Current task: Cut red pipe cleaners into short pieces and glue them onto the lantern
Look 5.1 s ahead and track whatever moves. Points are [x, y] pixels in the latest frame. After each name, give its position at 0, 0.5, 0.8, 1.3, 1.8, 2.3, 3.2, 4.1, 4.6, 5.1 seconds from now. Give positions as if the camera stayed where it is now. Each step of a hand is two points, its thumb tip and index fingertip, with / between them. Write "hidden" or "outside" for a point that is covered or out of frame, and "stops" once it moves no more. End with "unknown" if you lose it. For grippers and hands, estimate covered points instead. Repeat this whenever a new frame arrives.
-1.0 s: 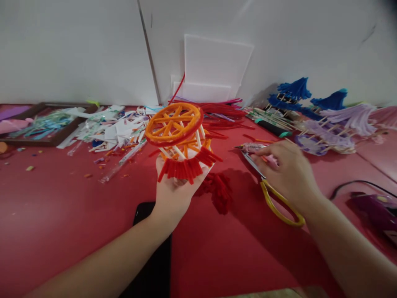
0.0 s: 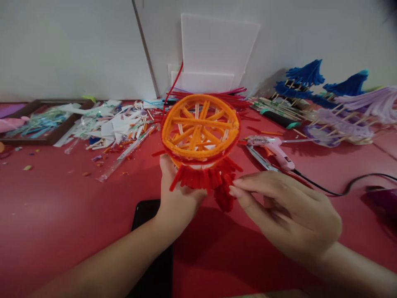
orange and red pipe cleaner lantern: hidden hidden hidden [215, 148] [217, 150] [217, 149] [223, 153] [224, 152] [220, 151] [238, 160]
right hand: [237, 187]/[232, 189] [236, 184]/[229, 187] [236, 187]/[227, 186] [233, 183]/[235, 187] [235, 185]/[230, 188] [231, 196]/[230, 186] [239, 199]/[230, 189] [243, 200]/[228, 191] [236, 189]/[235, 188] unknown

